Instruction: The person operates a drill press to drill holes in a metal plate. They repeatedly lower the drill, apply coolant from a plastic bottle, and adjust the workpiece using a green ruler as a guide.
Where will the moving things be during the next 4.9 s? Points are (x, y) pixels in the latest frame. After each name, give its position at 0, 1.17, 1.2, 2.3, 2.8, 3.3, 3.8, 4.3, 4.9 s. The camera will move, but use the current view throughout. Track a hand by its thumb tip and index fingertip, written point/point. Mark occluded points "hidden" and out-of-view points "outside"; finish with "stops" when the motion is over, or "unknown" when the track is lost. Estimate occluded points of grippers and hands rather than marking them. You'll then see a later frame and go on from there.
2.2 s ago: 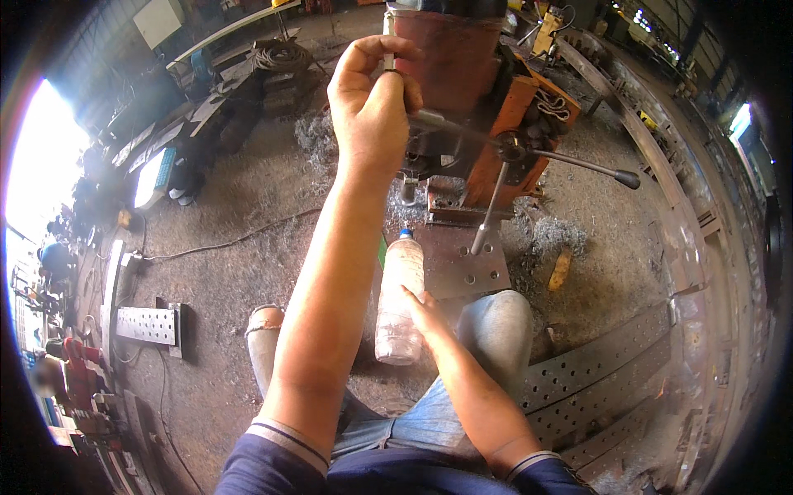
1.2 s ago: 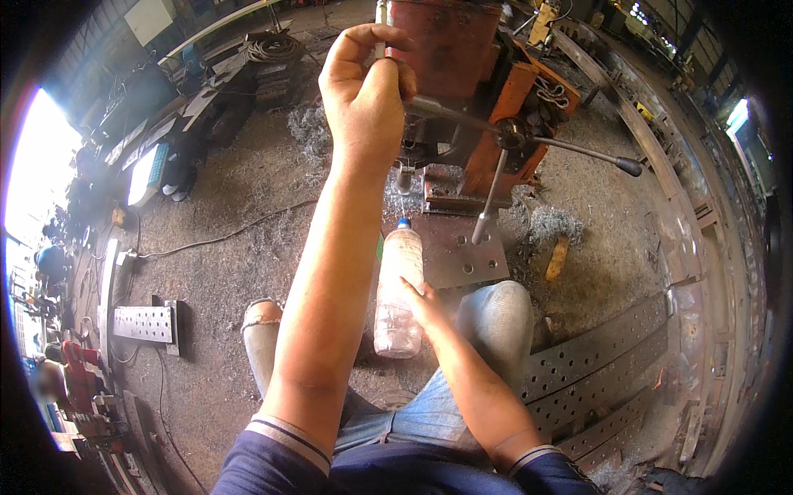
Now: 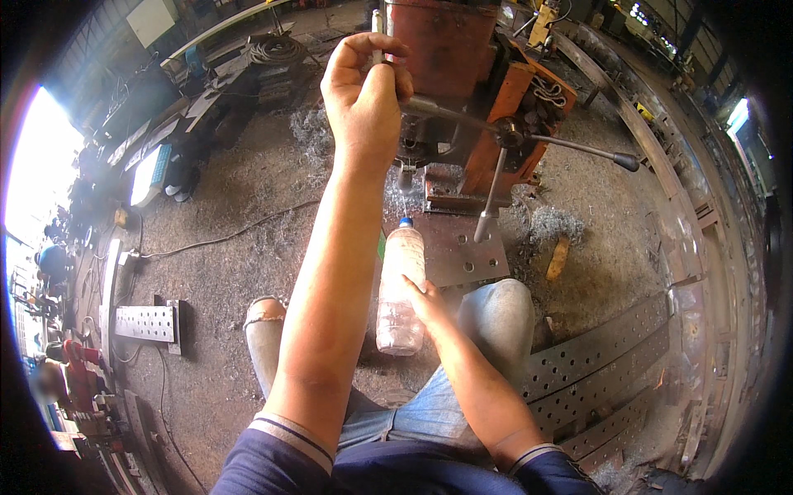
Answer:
white cigarette: (377, 35) (378, 39) (377, 35) (370, 38) (370, 39) (367, 40) (366, 41) (364, 43) (361, 46)
left hand: (386, 71)/(394, 44) (388, 72)/(397, 48) (389, 71)/(398, 46) (376, 70)/(383, 50) (377, 74)/(385, 50) (375, 73)/(385, 52) (374, 75)/(384, 53) (373, 77)/(381, 54) (370, 76)/(373, 58)

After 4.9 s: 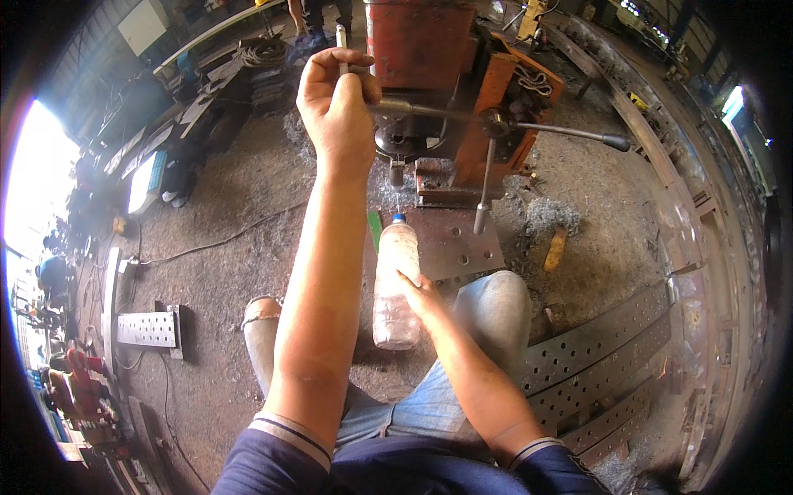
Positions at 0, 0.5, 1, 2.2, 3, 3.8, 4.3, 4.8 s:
clear plastic bottle with blue cap: (396, 283) (399, 280) (391, 278) (375, 235) (650, 326) (572, 364) stops
three-spoke metal feed handle: (494, 121) (494, 125) (493, 123) (518, 117) (525, 128) (476, 130) (487, 129) (483, 135)
white cigarette: (342, 46) (330, 155) (316, 132) (657, 97) (645, 126) (618, 165) (607, 136) hidden
left hand: (353, 74)/(354, 56) (338, 167)/(326, 156) (313, 163)/(316, 151) (660, 127)/(650, 117) (639, 143)/(640, 138) (606, 185)/(614, 178) (610, 158)/(612, 143) outside
right hand: (396, 272)/(402, 273) (396, 278)/(406, 282) (386, 296)/(394, 296) (386, 297)/(386, 291) (570, 320)/(588, 325) (498, 361)/(497, 364) (611, 179)/(612, 163) (510, 183)/(523, 194)

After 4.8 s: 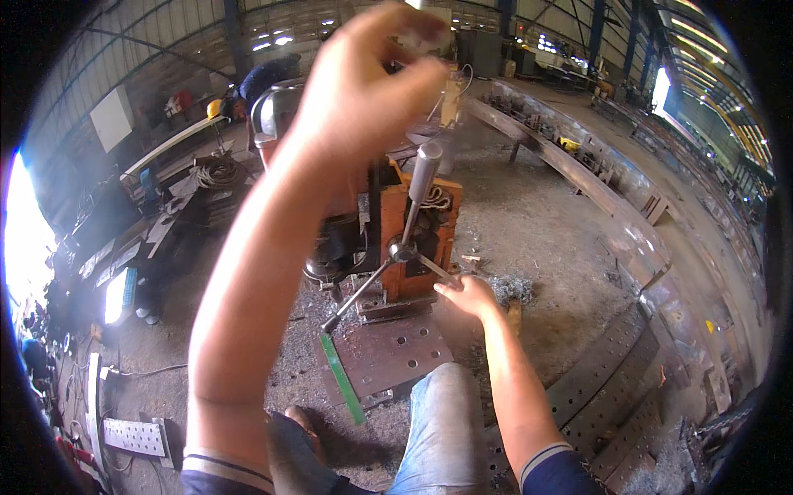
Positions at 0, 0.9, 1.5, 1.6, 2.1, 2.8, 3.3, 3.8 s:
red and orange drill press: (362, 210) (355, 210) (364, 209) (366, 206) (364, 221) (366, 230) (363, 239) (369, 254)
three-spoke metal feed handle: (403, 250) (406, 248) (391, 259) (388, 258) (422, 250) (424, 267) (420, 274) (427, 270)
left hand: (432, 68)/(434, 40) (339, 61)/(298, 47) (345, 70)/(322, 60) (354, 69)/(332, 60) (355, 87)/(322, 72) (361, 88)/(328, 56) (341, 87)/(311, 58) (345, 93)/(289, 60)
right hand: (434, 289)/(452, 293) (431, 272)/(444, 275) (462, 320)/(474, 325) (466, 318)/(477, 321) (495, 243)/(507, 244) (517, 283)/(529, 282) (519, 299)/(539, 299) (531, 268)/(552, 259)

